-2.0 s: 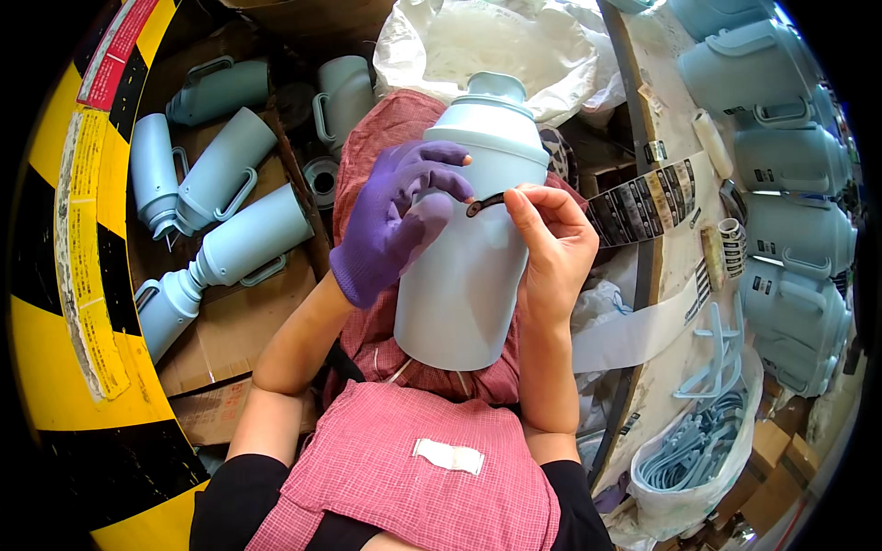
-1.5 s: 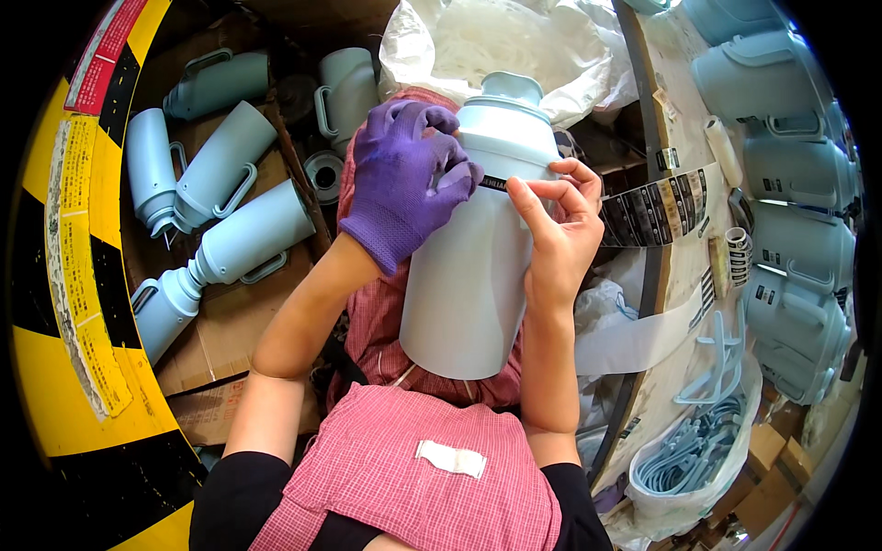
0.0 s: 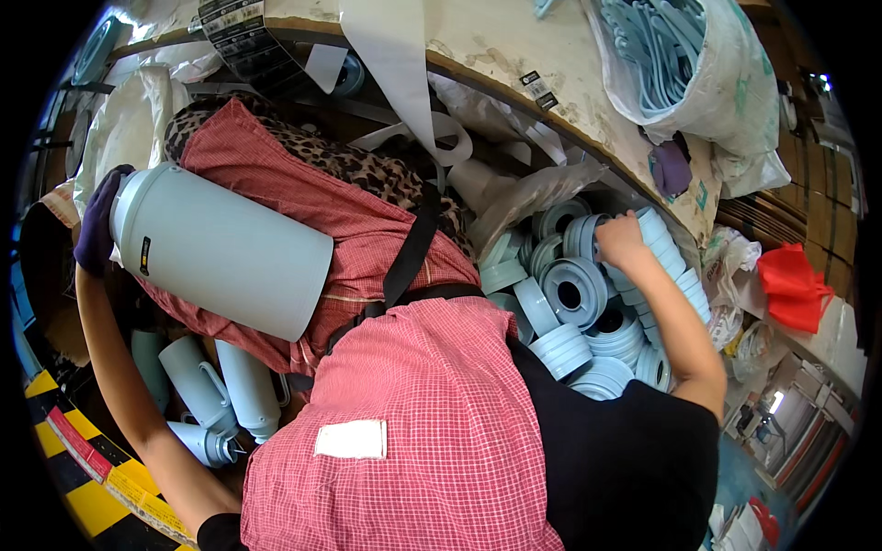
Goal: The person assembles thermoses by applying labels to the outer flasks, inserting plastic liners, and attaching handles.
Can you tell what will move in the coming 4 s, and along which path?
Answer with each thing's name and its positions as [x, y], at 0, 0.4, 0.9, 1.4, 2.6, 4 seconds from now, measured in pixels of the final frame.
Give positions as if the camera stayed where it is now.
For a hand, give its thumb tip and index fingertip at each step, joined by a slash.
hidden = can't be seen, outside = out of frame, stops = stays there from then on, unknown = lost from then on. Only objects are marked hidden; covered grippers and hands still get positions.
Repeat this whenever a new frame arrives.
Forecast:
light blue thermos shell: [223, 251] [177, 250] [171, 223] [174, 261] [137, 366] [116, 417]
small black label: [145, 255] [117, 313] [139, 340] [169, 381] hidden hidden
round light blue base cap: [586, 241] [593, 208] [584, 183] [356, 237] [184, 291] hidden
light blue U-shaped handle: hidden hidden outside outside outside [97, 252]
left hand: [111, 183]/[127, 173] [76, 273]/[80, 249] [127, 319]/[110, 309] [167, 352]/[144, 348] unknown
right hand: [603, 253]/[607, 241] [614, 231]/[614, 222] [613, 190]/[603, 182] [407, 269]/[370, 247] outside [129, 195]/[108, 170]

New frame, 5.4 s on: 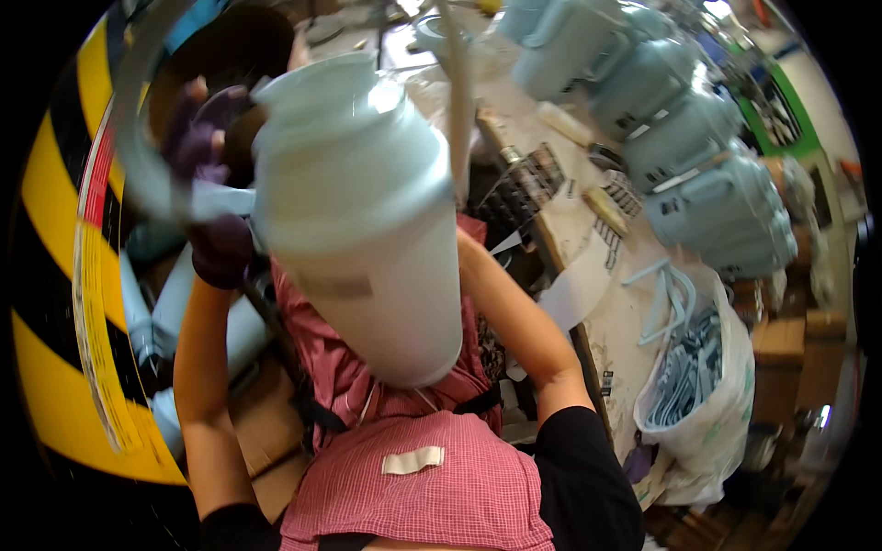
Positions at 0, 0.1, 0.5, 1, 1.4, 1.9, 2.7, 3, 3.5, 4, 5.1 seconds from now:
light blue thermos shell: [369, 227] [439, 205] [749, 263] [704, 192] stops
light blue thermos shell: [247, 342] [247, 342] [247, 342] [247, 342] [208, 348] [220, 373] [304, 353] [320, 337] [146, 31] [167, 162] [353, 259]
small black label: [335, 287] [392, 142] hidden hidden hidden hidden hidden hidden hidden hidden hidden
round light blue base cap: [418, 369] [411, 374] [672, 241] [648, 213] hidden hidden hidden hidden hidden hidden hidden
light blue U-shaped handle: [138, 83] [419, 321] [735, 220] hidden hidden hidden hidden hidden hidden hidden hidden
light blue plastic sprue: hidden hidden hidden hidden hidden hidden [348, 337] [358, 352] hidden hidden hidden
left hand: [214, 181]/[238, 142] [334, 235]/[343, 194] [269, 304]/[267, 283] [285, 321]/[284, 307] [248, 319]/[240, 310] [236, 400]/[211, 399] [373, 390]/[360, 180] [389, 364]/[377, 219] [213, 26]/[168, 3] [126, 266]/[78, 216] [351, 272]/[341, 253]
right hand: [407, 201]/[382, 199] [474, 208]/[449, 199] [725, 301]/[742, 301] [685, 220]/[695, 236] [643, 223]/[660, 210] [439, 292]/[428, 285] [376, 364]/[359, 318] [376, 357]/[388, 324] [403, 140]/[423, 64] [362, 148]/[359, 148] [384, 244]/[355, 211]

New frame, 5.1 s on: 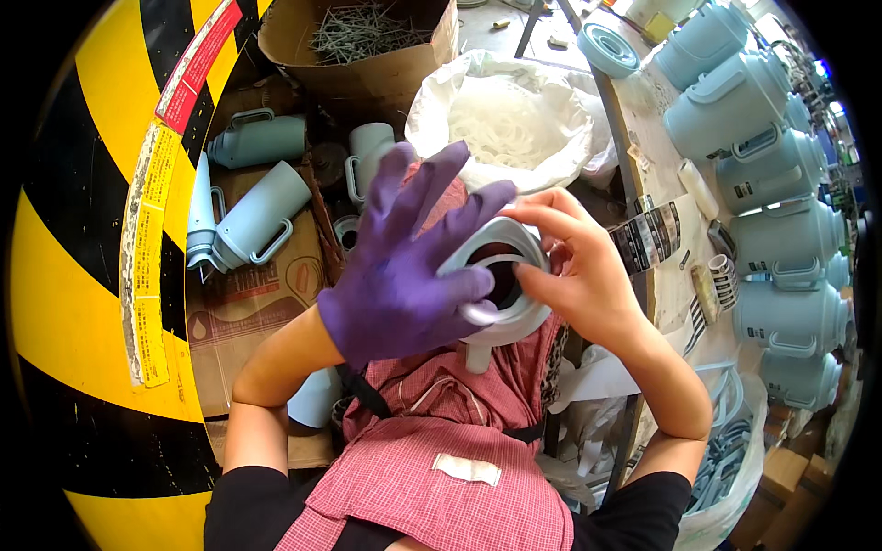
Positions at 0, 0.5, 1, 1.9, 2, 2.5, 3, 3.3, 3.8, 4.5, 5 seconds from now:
light blue thermos shell: [496, 282] [508, 275] [513, 284] [492, 270] [479, 266] [471, 259] [476, 259] [476, 259] [495, 268] [485, 263] [471, 275]
translucent white sealing ring: [496, 264] [517, 280] [525, 276] hidden hidden hidden hidden hidden hidden hidden hidden
black and pink rectangular label: hidden hidden hidden hidden hidden hidden hidden hidden [499, 354] [466, 353] [459, 382]
left hand: [485, 293]/[481, 267] [525, 324]/[498, 255] [531, 316]/[502, 272] [518, 338]/[507, 290] [496, 341]/[472, 294] [489, 125]/[492, 144] [410, 150]/[419, 145] [383, 248]/[390, 239] [472, 359]/[480, 325] [436, 358]/[456, 359] [454, 150]/[472, 149]
right hand: [524, 269]/[504, 219] [531, 292]/[534, 258] [530, 295]/[538, 291] [625, 275]/[613, 254] [676, 256]/[682, 241] [675, 240]/[681, 233] [681, 240]/[687, 235] [664, 282]/[669, 275] [518, 343]/[524, 321] [660, 349]/[666, 340] [679, 334]/[686, 325]

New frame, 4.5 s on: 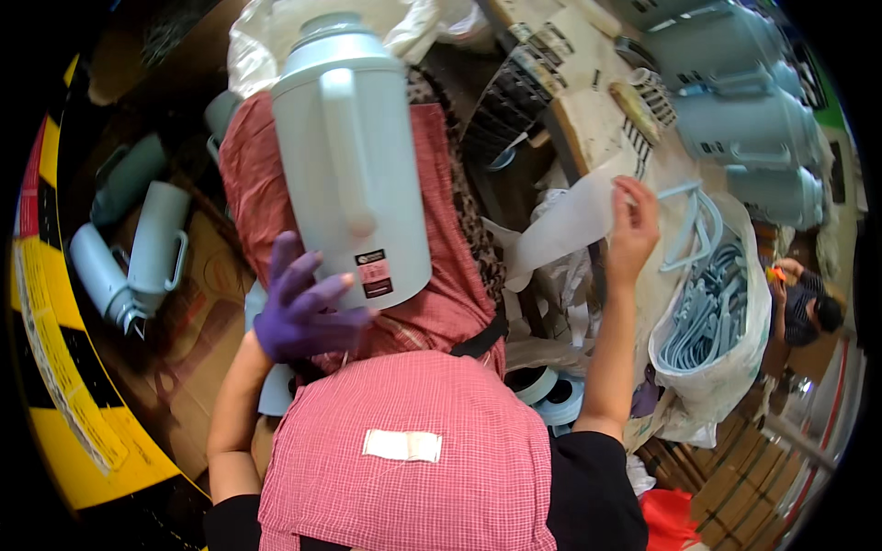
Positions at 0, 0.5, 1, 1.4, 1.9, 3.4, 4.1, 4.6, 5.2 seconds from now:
light blue thermos shell: [351, 165] [353, 187] [341, 193] [315, 174] [393, 188] [370, 182] [377, 191] [307, 181] [243, 203]
black and pink rectangular label: [373, 274] [389, 307] [418, 289] hidden hidden hidden hidden hidden hidden
small black label: hidden hidden hidden [630, 175] [548, 239] [365, 116] [339, 121] [261, 92] [284, 170]
round light blue base cap: hidden hidden hidden hidden hidden hidden hidden [537, 386] [565, 394]
left hand: [348, 293]/[360, 286] [272, 69]/[292, 58] [254, 51]/[274, 46] [294, 29]/[288, 39] [368, 15]/[347, 11] [338, 117]/[319, 125] [372, 105]/[320, 60] [326, 20]/[332, 16] [177, 66]/[207, 51]
right hand: [613, 192]/[617, 180] [631, 172]/[636, 161] [619, 156]/[625, 152] [635, 167]/[637, 169] [553, 226]/[558, 220] [379, 111]/[389, 110] [419, 117]/[426, 94] [555, 386]/[560, 386] [589, 406]/[595, 375]

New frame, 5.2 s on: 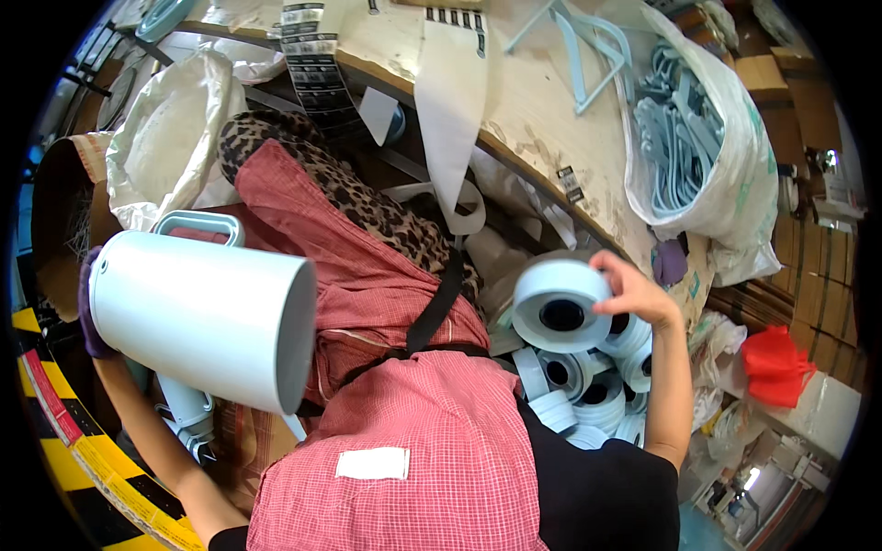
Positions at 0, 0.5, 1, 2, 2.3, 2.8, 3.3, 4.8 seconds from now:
light blue thermos shell: [201, 320] [342, 202] [327, 215] [186, 330] [173, 364] [186, 376] [175, 391] [232, 439]
small black label: [205, 279] [258, 323] [247, 349] hidden hidden hidden hidden hidden
round light blue base cap: [562, 306] [469, 106] [486, 116] [276, 249] [240, 258] hidden hidden hidden
light blue U-shaped handle: [586, 41] [586, 41] [593, 44] [604, 48] outside outside [156, 174] [151, 210]
left hand: [94, 273]/[105, 247] [217, 286]/[217, 267] [177, 314]/[172, 287] [130, 430]/[84, 372] [159, 470]/[114, 427] [242, 417]/[174, 419] [265, 477]/[168, 436] [189, 428]/[166, 351]
right hand: [594, 304]/[586, 267] [443, 307]/[504, 174] [661, 123]/outside [613, 79]/[636, 66] [602, 55]/[649, 48] [224, 142]/[253, 14] [213, 183]/[205, 116] [264, 272]/[237, 156]

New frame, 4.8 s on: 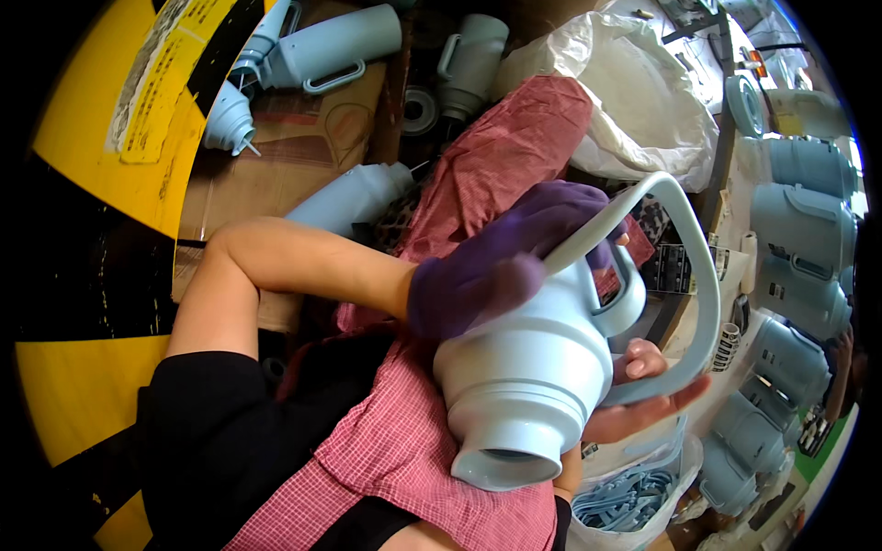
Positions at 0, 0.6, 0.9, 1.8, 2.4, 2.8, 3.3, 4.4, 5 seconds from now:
light blue thermos shell: [531, 365] [595, 214] [744, 293] [772, 401] stops
light blue thermos shell: [335, 48] [335, 48] [335, 48] [337, 42] [454, 14] [632, 62] [687, 274] hidden [541, 163]
light blue U-shaped handle: [696, 241] [463, 265] [657, 258] hidden hidden hidden hidden hidden hidden
light blue plastic sprue: hidden hidden hidden hidden hidden outside [630, 275] hidden hidden
left hand: [543, 298]/[609, 253] [581, 163]/[623, 135] [465, 154]/[491, 128] [380, 82]/[379, 69] [443, 61]/[451, 59] [461, 64]/[416, 7] [565, 305]/[685, 208] unknown
right hand: [664, 412]/[706, 368] [663, 196]/[658, 169] [742, 375]/[749, 358] [743, 337]/[758, 343] [546, 143]/[552, 106] [717, 231]/[710, 220] [592, 335]/[670, 235] [672, 172]/[679, 157] [607, 82]/[606, 71]

